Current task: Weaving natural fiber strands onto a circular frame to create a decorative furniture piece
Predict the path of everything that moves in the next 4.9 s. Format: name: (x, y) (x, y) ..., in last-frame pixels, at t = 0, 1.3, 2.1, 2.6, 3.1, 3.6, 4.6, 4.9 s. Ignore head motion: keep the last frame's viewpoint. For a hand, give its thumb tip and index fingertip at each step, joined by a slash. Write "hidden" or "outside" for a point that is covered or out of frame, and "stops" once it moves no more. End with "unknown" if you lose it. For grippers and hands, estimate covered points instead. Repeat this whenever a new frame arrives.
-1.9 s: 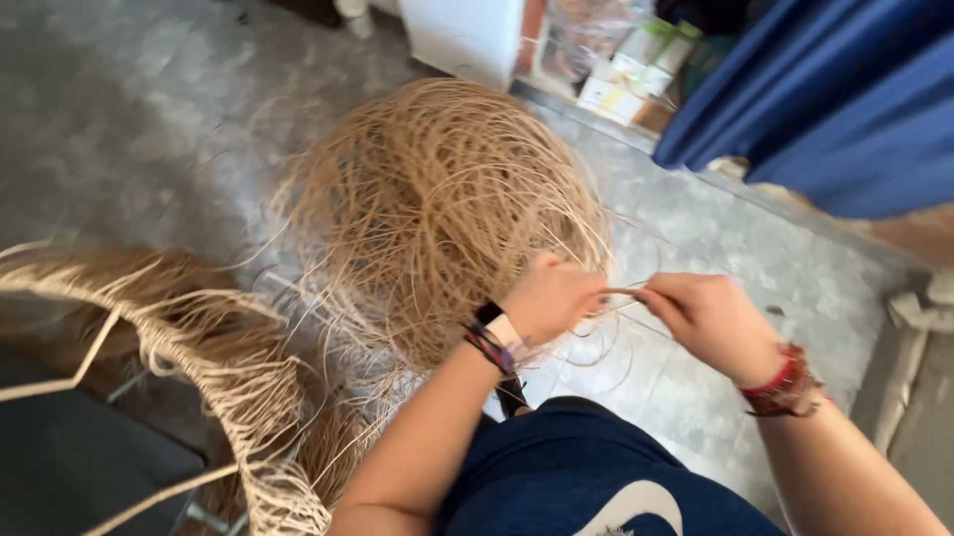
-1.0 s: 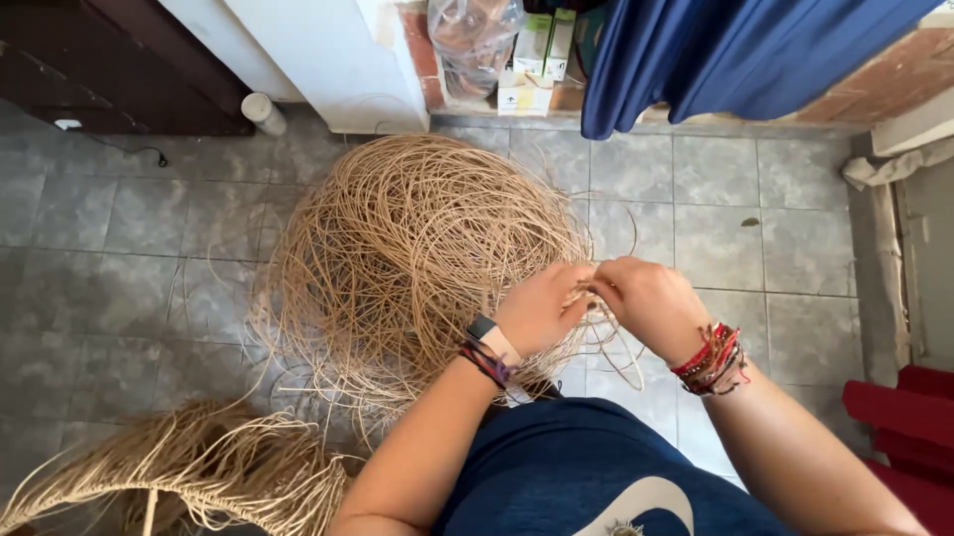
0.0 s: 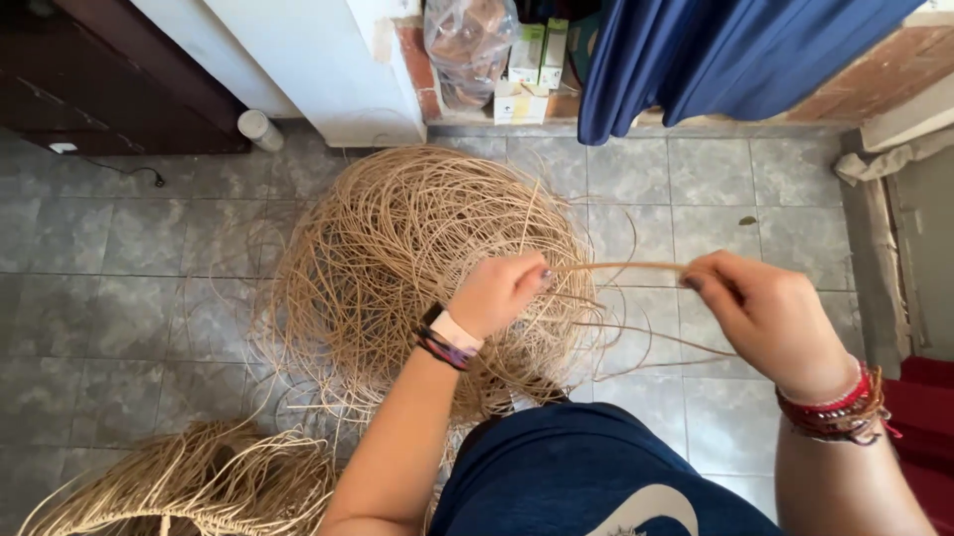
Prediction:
tan fiber strand: (619, 265) (607, 262) (550, 300) (524, 369) (538, 358) outside outside outside
left hand: (547, 277)/(544, 293) (492, 263)/(496, 258) (496, 293)/(499, 288) (414, 369)/(408, 356) (519, 465)/(515, 462) outside outside outside
right hand: (689, 285)/(681, 284) (695, 291)/(686, 295) (609, 316)/(609, 337) (589, 328)/(584, 347) (511, 301)/(506, 312) (489, 507)/(487, 520) outside outside

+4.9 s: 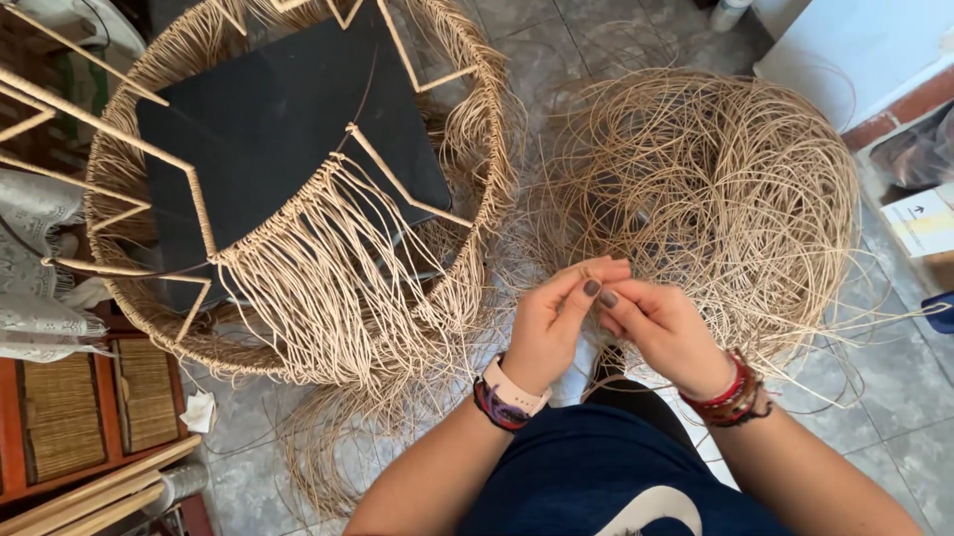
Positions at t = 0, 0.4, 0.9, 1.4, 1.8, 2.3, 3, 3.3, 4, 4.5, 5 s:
tan fiber strand: (599, 305) (589, 284) (623, 291) (605, 306) (580, 315) (532, 286) (478, 308) (444, 243) (410, 189) (408, 203) (381, 173)
left hand: (596, 279)/(622, 266) (476, 247)/(468, 232) (515, 310)/(516, 312) (488, 342)/(496, 342) (517, 351)/(523, 347) (439, 338)/(451, 353) (479, 328)/(469, 294) (404, 302)/(408, 304) (384, 228)/(391, 242) (385, 248)/(387, 249) (364, 187)/(337, 182)
right hand: (605, 292)/(598, 325) (696, 311)/(688, 320) (754, 315)/(748, 320) (726, 311)/(727, 315) (637, 321)/(635, 317) (633, 282)/(634, 286) (494, 299)/(496, 298) (486, 216)/(491, 222) (437, 150)/(445, 164) (442, 153)/(426, 171) (408, 128)/(400, 141)

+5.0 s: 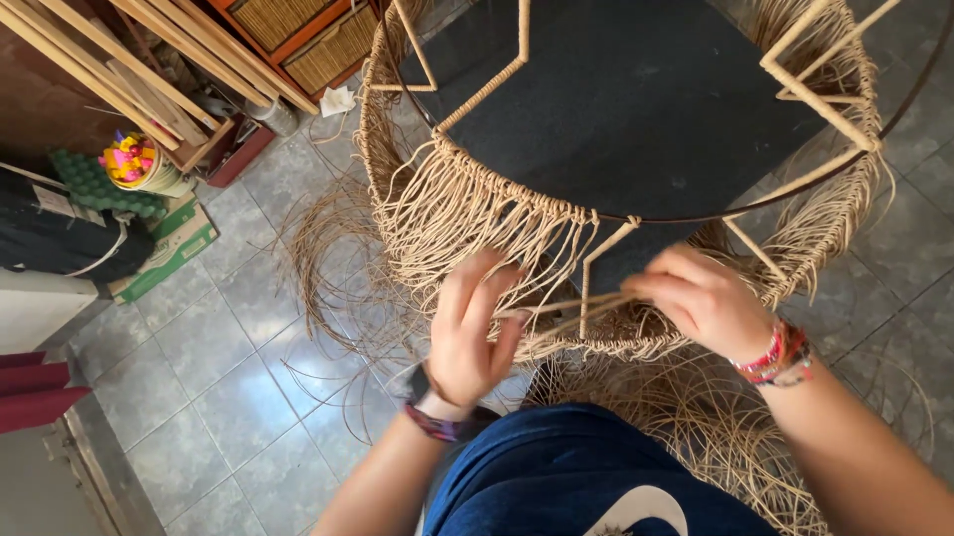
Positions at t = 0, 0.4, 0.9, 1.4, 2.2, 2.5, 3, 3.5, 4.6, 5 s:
tan fiber strand: (574, 304) (597, 199) (594, 227) (615, 253) (590, 267) (590, 268) (591, 269) (586, 283) (585, 281) (583, 262)
left hand: (537, 329)/(536, 285) (603, 288)/(621, 256) (604, 244)/(590, 245) (604, 264)/(610, 263) (570, 321)/(587, 347) (605, 327)/(608, 335) (615, 324)/(611, 342) (603, 372)/(595, 383) (569, 379)/(586, 397) (605, 321)/(613, 341)
right hand: (648, 292)/(629, 288) (641, 210)/(624, 194) (600, 219)/(598, 195) (616, 298)/(615, 285) (612, 273)/(607, 272) (607, 268)/(603, 272) (602, 266)/(596, 268) (600, 261)/(595, 264) (597, 262)/(589, 271) (592, 263)/(584, 266)

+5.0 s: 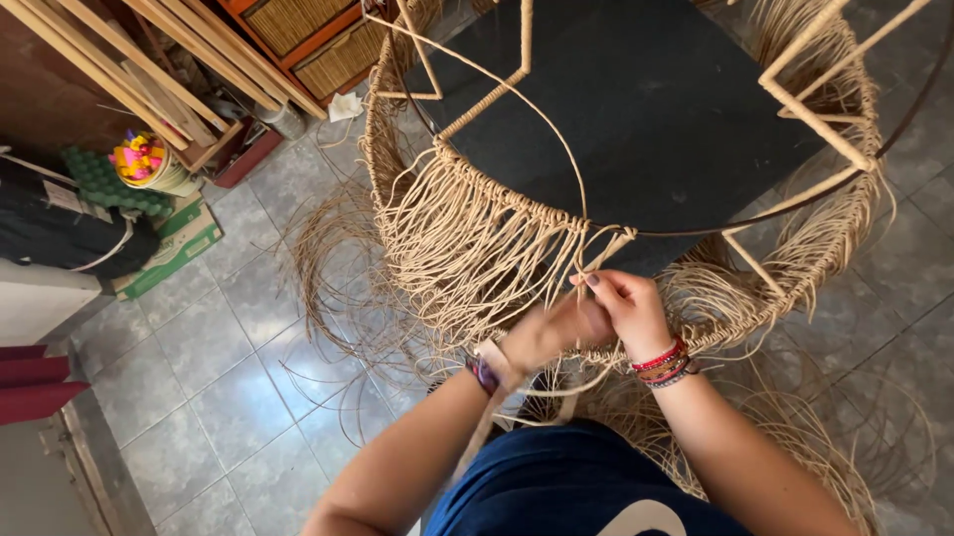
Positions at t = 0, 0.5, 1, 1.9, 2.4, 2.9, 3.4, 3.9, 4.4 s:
tan fiber strand: (580, 275) (579, 295) (578, 285) (591, 257) (598, 239) (596, 255) (589, 264) (528, 289) hidden
left hand: (600, 334)/(608, 355) (577, 389)/(561, 422) (562, 400)/(567, 408) (598, 232)/(588, 234) (592, 162)/(582, 175) (576, 207)/(580, 204) (595, 301)/(616, 270) (474, 321)/(471, 321) (458, 360)/(437, 351)
right hand: (589, 277)/(581, 279) (591, 275)/(583, 278) (586, 274)/(576, 275) (612, 271)/(601, 266) (612, 293)/(600, 290) (616, 306)/(604, 302) (618, 286)/(617, 276) (597, 235)/(592, 225) (577, 395)/(583, 366)

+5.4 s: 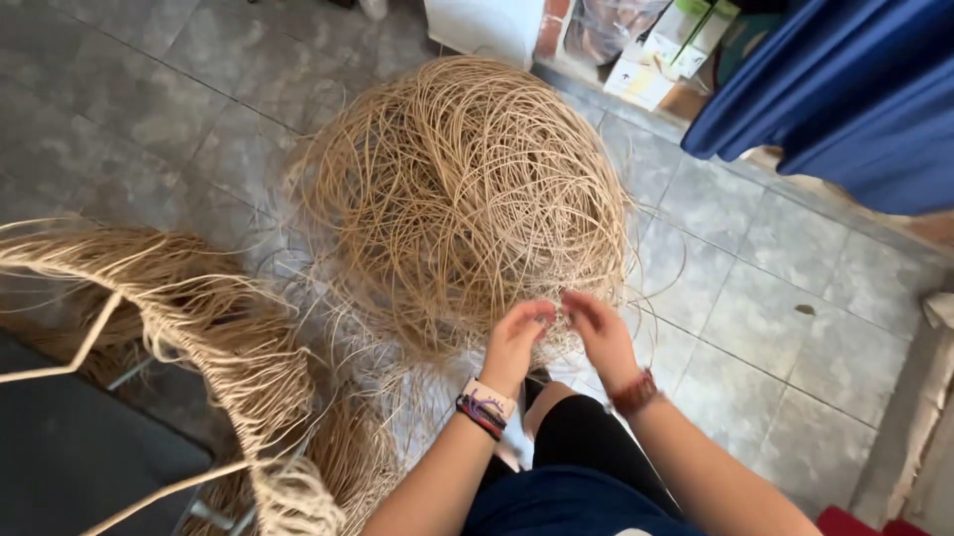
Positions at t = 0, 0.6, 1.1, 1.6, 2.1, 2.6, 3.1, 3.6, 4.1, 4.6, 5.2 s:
tan fiber strand: hidden (539, 280) (632, 312) (650, 325) (653, 331) (649, 286) (690, 293) (688, 325) (725, 305) (704, 339) (691, 332)
left hand: (540, 321)/(551, 303) (509, 260)/(554, 264) (632, 331)/(624, 339) (509, 188)/(525, 189) (551, 238)/(570, 237) (674, 350)/(664, 345) (679, 357)/(680, 360) (656, 330)/(663, 370) (656, 316)/(653, 340) (606, 235)/(631, 246) (579, 247)/(615, 259)
right hand: (574, 315)/(565, 291) (541, 259)/(537, 279) (623, 283)/(592, 289) (726, 375)/(737, 416) (712, 372)/(714, 397) (648, 280)/(627, 292) (689, 295)/(644, 294) (707, 341)/(712, 381) (731, 322)/(674, 319) (711, 363)/(688, 389) (682, 346)/(661, 372)

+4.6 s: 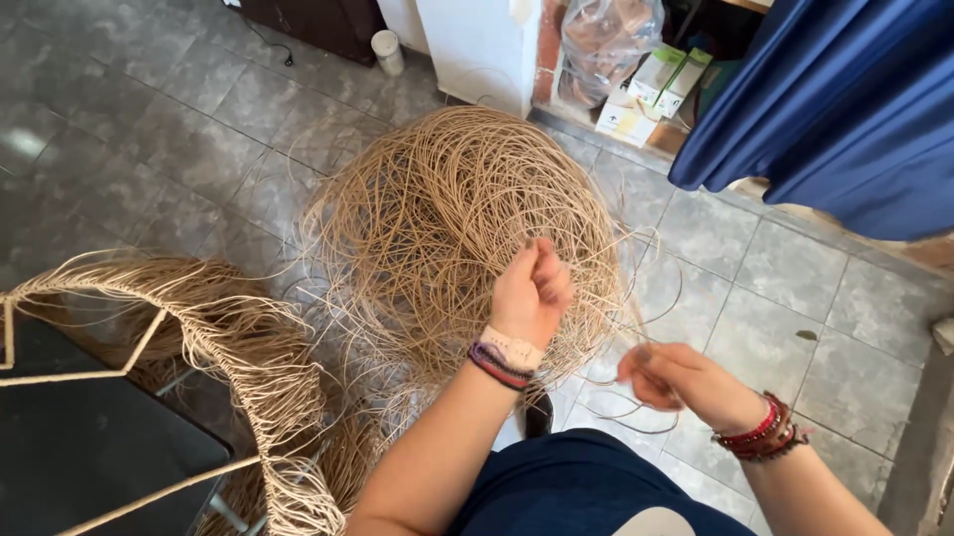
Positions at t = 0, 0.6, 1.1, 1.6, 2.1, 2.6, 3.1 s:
tan fiber strand: (626, 328) (613, 320) (602, 293) (597, 273) (533, 315) (480, 348) (419, 465)
left hand: (544, 243)/(562, 251) (519, 252)/(544, 260) (547, 277)/(571, 274) (577, 343)/(592, 355) (504, 285)/(534, 275) (448, 327)/(470, 321) (404, 510)/(402, 469)
right hand: (637, 349)/(620, 373) (612, 336)/(597, 358) (598, 306)/(593, 340) (588, 260)/(555, 263) (540, 337)/(536, 370) (501, 361)/(501, 382) (441, 480)/(447, 471)

